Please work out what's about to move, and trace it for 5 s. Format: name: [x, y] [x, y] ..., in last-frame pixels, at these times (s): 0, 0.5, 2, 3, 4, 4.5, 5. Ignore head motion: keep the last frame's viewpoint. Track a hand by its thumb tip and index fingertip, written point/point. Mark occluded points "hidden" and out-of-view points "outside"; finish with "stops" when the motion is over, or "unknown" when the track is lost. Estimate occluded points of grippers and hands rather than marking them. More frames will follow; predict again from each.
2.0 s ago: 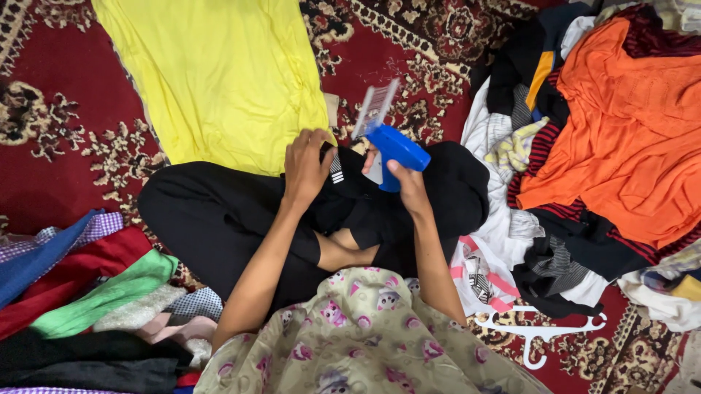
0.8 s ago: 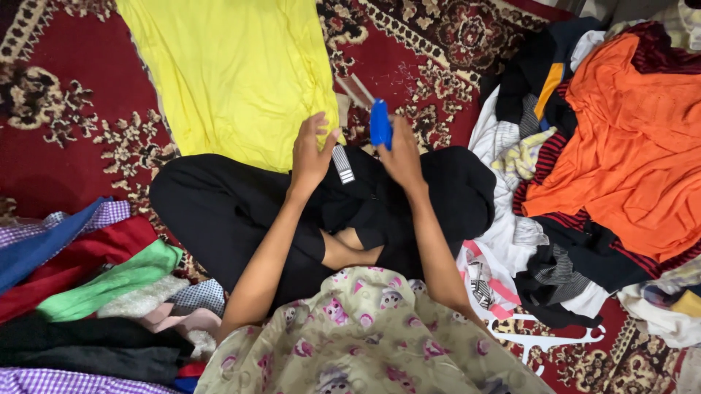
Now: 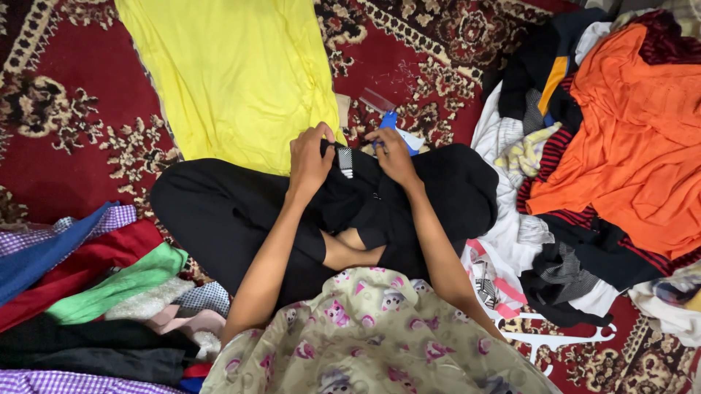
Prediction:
black long-sleeved top: [359, 195] [358, 185] [360, 178] [236, 163] [171, 8] outside [205, 14]
left hand: [332, 149]/[331, 143] [328, 146]/[328, 133] [289, 138]/[290, 120] [141, 126]/[128, 121] outside outside outside
right hand: [377, 147]/[367, 139] [392, 150]/[385, 144] [432, 159]/[429, 134] [322, 116]/[321, 96] outside outside outside

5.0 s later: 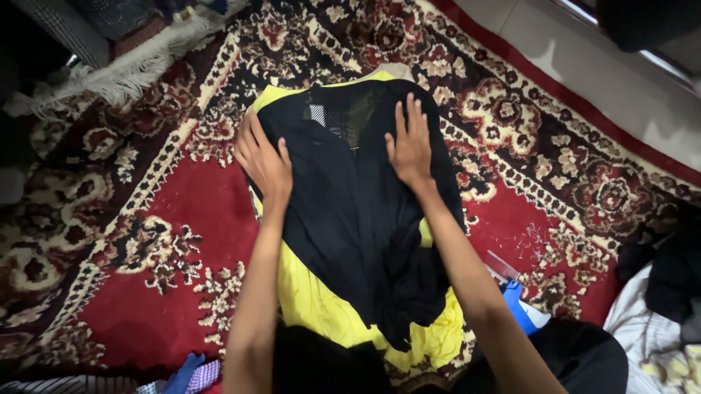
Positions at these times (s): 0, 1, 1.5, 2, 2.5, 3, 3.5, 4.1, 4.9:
black long-sleeved top: [353, 202] [351, 180] [344, 166] [344, 161] [345, 168] [346, 167] [347, 177] [345, 177] [341, 173]
left hand: [282, 140]/[250, 112] [361, 277]/[331, 274] [334, 278]/[328, 273] [331, 281]/[291, 282] [330, 341]/[287, 324] [370, 331]/[349, 315] [397, 345]/[387, 345] [399, 364]/[394, 333] [400, 337]/[384, 320]
right hand: [388, 134]/[399, 103] [423, 299]/[426, 297] [402, 338]/[419, 303] [402, 329]/[394, 316] [430, 320]/[440, 317] [429, 351]/[440, 352] [457, 373]/[454, 374] [443, 339]/[452, 310] [443, 321]/[451, 305]

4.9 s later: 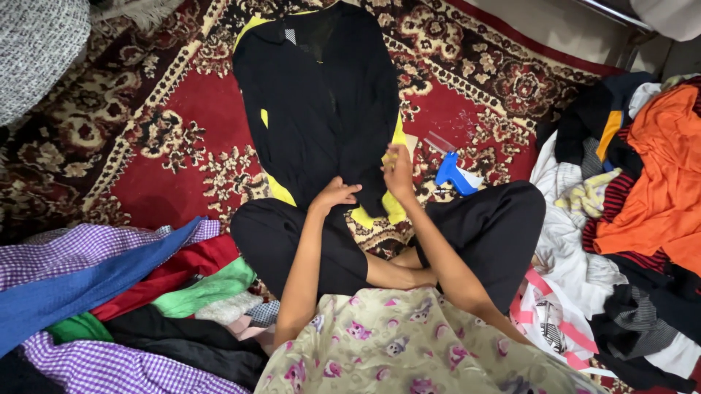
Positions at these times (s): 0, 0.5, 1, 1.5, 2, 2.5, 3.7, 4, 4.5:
orange knit top: [658, 181] [658, 181] [658, 181] [658, 181] [658, 181] [658, 181] [658, 181] [658, 181] outside
left hand: [359, 185]/[350, 184] [362, 180]/[355, 169] [329, 170]/[321, 162] [344, 197]/[326, 164] [340, 177]/[331, 154] [447, 193]/[451, 178] [665, 195]/[680, 165] [688, 186]/[687, 150] [688, 177]/[673, 148]
right hand: [389, 162]/[392, 144] [393, 171]/[383, 163] [386, 179]/[396, 168] [359, 193]/[361, 161] [399, 203]/[399, 183] [531, 194]/[538, 183] outside outside outside

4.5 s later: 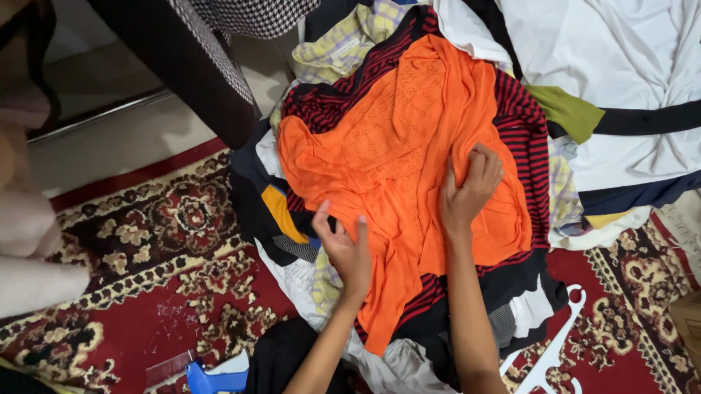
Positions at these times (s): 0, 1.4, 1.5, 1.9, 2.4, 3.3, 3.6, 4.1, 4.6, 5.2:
orange knit top: [400, 175] [345, 253] [337, 267] [286, 333] outside outside outside outside outside outside
left hand: [361, 218]/[325, 203] [260, 382]/[254, 354] outside/[237, 376] outside outside outside outside outside outside outside
right hand: [450, 153]/[464, 165] [397, 277]/[413, 258] [377, 301]/[394, 274] [328, 384]/[339, 323] outside outside outside outside outside outside

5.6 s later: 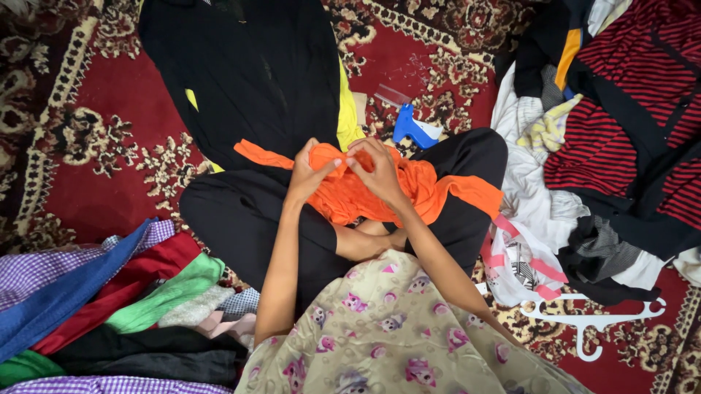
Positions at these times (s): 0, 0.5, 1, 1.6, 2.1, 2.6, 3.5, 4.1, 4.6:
black-and-white patterned tag: hidden hidden hidden hidden hidden hidden [520, 253] [516, 226] [464, 193]
left hand: [340, 163]/[328, 156] [342, 164]/[328, 159] [321, 152]/[308, 139] [456, 163]/[456, 157] [540, 244]/[541, 244] [490, 247]/[496, 250] [511, 245]/[516, 242] [510, 221]/[517, 203] [460, 191]/[460, 186]
right hand: [346, 160]/[349, 155] [352, 151]/[355, 153] [410, 106]/[420, 77] [537, 182]/[534, 180] [544, 249]/[540, 255] [505, 267]/[521, 258] [520, 259]/[529, 262] [516, 240]/[519, 241] [465, 201]/[487, 192]

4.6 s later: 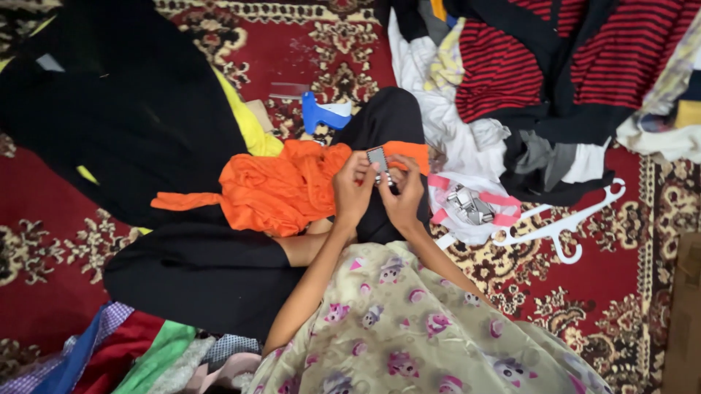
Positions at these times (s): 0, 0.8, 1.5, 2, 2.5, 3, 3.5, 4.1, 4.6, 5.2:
blue tagging gun: [321, 115] [321, 115] [312, 111] [284, 109] [278, 162] [281, 167] [286, 166] [292, 163] [286, 161] [284, 164]
black-and-white patterned tag: [379, 164] [266, 177] [245, 173] [242, 174] [245, 174] [250, 175] [260, 179] [267, 168] [263, 167] [260, 170]
left hand: [375, 164]/[373, 159] [261, 177]/[267, 169] [240, 171]/[234, 161] [237, 172]/[228, 163] [238, 173]/[228, 163] [245, 173]/[236, 165] [257, 176]/[249, 169] [240, 170]/[237, 165] [242, 178]/[234, 177] [245, 174]/[241, 176]
right hand: [383, 172]/[398, 156] [273, 175]/[270, 168] [319, 131]/[321, 103] [288, 128]/[281, 102] [263, 165]/[274, 177] [273, 170]/[286, 182] [280, 171]/[292, 181] [276, 164]/[292, 167] [261, 162]/[278, 165] [262, 165]/[281, 168]

